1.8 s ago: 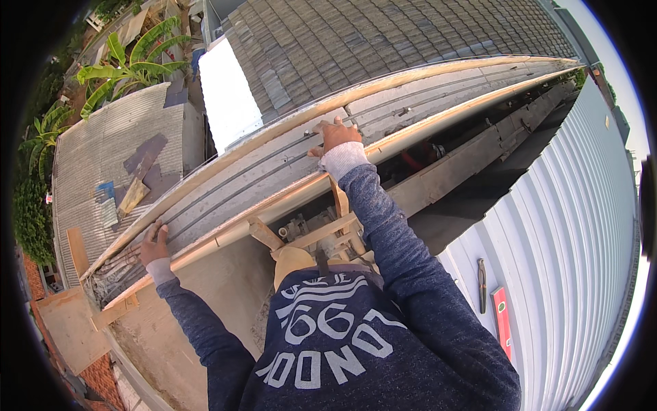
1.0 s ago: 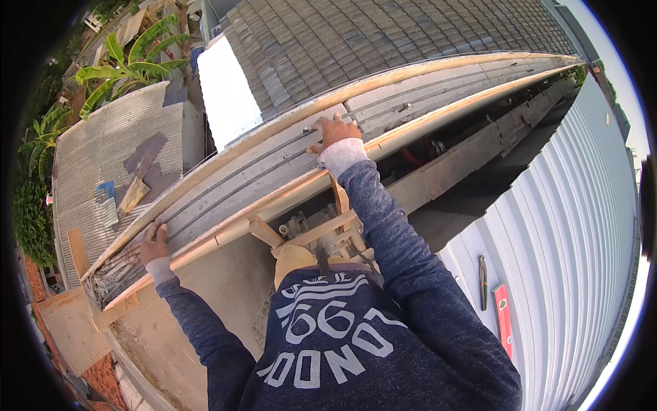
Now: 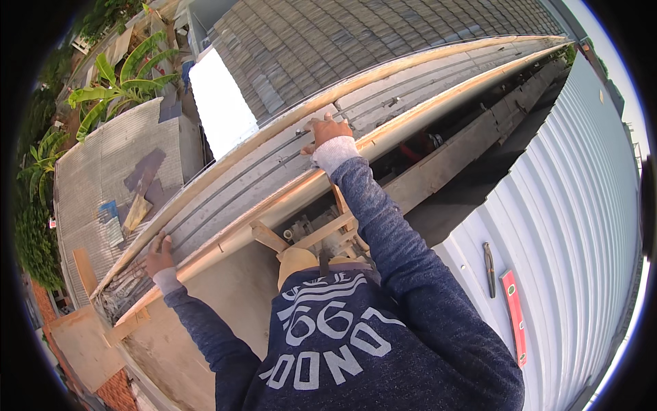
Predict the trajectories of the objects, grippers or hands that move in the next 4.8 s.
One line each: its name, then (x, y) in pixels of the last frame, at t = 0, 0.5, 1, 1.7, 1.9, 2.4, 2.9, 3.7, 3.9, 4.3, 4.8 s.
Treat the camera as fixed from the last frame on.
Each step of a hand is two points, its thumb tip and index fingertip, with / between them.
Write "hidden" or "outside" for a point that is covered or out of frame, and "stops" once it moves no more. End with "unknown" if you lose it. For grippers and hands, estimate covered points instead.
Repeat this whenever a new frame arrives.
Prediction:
left hand: (168, 238)/(162, 232) (173, 235)/(166, 230) (178, 234)/(173, 231) (179, 229)/(178, 229) (180, 228)/(179, 225) (220, 202)/(206, 195) (223, 203)/(202, 193) (225, 201)/(204, 191) (225, 199)/(205, 188) (227, 196)/(206, 184) (227, 203)/(205, 189)
right hand: (305, 154)/(308, 129) (309, 152)/(314, 128) (324, 153)/(321, 123) (329, 136)/(318, 121) (330, 137)/(319, 119) (324, 136)/(313, 119) (319, 138)/(309, 119) (324, 129)/(311, 109) (326, 127)/(311, 108) (329, 126)/(313, 104) (325, 130)/(309, 107)

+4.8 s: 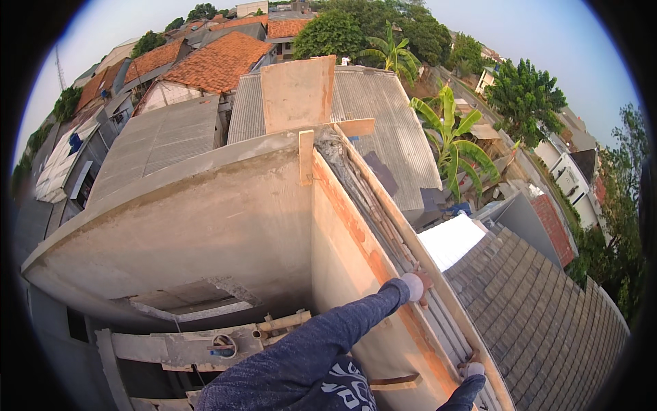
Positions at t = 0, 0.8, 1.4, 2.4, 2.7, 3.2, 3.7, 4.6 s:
left hand: (422, 308)/(429, 287) (421, 296)/(423, 294) (421, 295)/(422, 292) (406, 294)/(418, 284) (413, 291)/(421, 285) (408, 292)/(420, 282) (412, 288)/(418, 283) (405, 277)/(412, 271)
right hand: (455, 369)/(471, 355) (454, 369)/(468, 359) (450, 369)/(466, 358) (454, 361)/(464, 353) (456, 359)/(467, 350) (456, 359)/(468, 350) (454, 359)/(468, 349) (456, 349)/(466, 344)

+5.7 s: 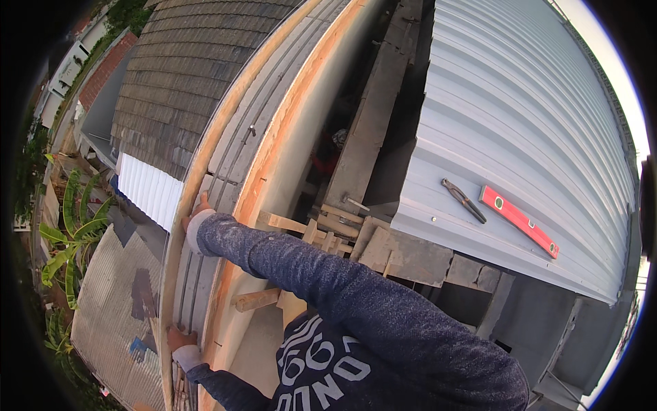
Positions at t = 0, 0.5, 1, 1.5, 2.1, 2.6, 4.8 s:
left hand: (193, 335)/(179, 329) (186, 328)/(173, 323) (177, 324)/(166, 321) (176, 324)/(165, 321) (178, 323)/(165, 322) (183, 334)/(168, 322) unknown
right hand: (200, 245)/(195, 222) (194, 241)/(184, 220) (220, 237)/(221, 218) (386, 245)/(394, 239) (435, 241)/(444, 233) (335, 267)/(336, 258) (298, 235)/(301, 221)

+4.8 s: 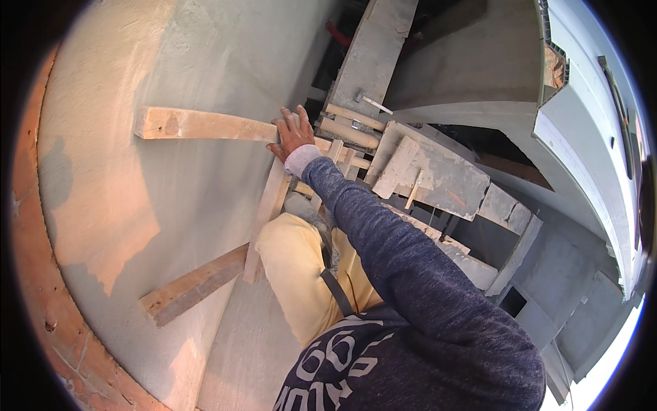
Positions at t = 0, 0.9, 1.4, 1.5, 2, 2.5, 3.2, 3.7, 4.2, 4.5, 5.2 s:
right hand: (270, 149)/(274, 123) (270, 151)/(272, 123) (271, 153)/(270, 125) (270, 155)/(270, 125) (262, 155)/(269, 121) (279, 157)/(305, 126) (367, 287)/(372, 287) (370, 291)/(375, 290) (387, 286)/(391, 284) (389, 268)/(393, 266) (408, 248)/(417, 247)

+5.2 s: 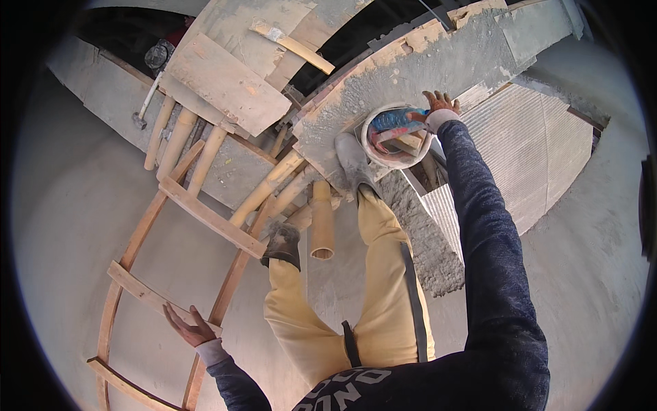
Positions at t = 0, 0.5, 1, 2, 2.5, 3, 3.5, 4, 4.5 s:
blue plastic bottle and claw hammer: (396, 121) (394, 132) (453, 129) (414, 84) stops
wooden hand float: (404, 145) (404, 145) (404, 145) (404, 145) (392, 132) (444, 123) (441, 98) stops
white cement-stained bucket: (395, 136) (395, 136) (395, 136) (395, 136) (395, 136) (395, 136) (398, 137) (401, 135) (402, 116)
left hand: (188, 310)/(166, 306) (278, 265)/(263, 253) (291, 248)/(281, 238) (288, 256)/(281, 248) (283, 261)/(276, 253) (292, 261)/(286, 253) (285, 269)/(279, 261) (257, 277)/(246, 270) (272, 296)/(261, 289)
right hand: (410, 119)/(427, 93) (412, 152)/(415, 133) (455, 158)/(460, 154) (442, 117)/(449, 110) (401, 154)/(406, 132) (449, 143)/(455, 139) (420, 145)/(434, 139) (364, 140)/(378, 130) (420, 136)/(417, 140)

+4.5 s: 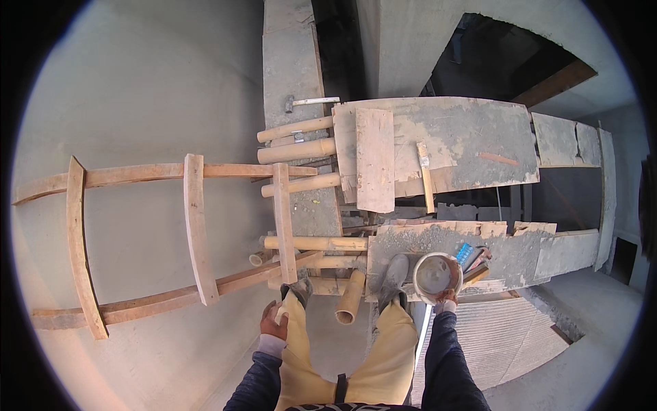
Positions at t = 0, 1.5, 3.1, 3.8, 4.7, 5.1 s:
bucket of wet mortar with wire handle: hidden hidden (338, 78) (359, 90) (323, 50) (346, 44)
left hand: (284, 316)/(278, 304) (205, 272)/(181, 268) (216, 275)/(189, 259) (175, 223)/(181, 242) (183, 196)/(189, 216) (196, 197)/(190, 213)
right hand: (448, 289)/(444, 290) (448, 295)/(447, 290) (384, 130)/(387, 129) (381, 107)/(391, 98) (376, 44)/(370, 45) (409, 53)/(402, 56)

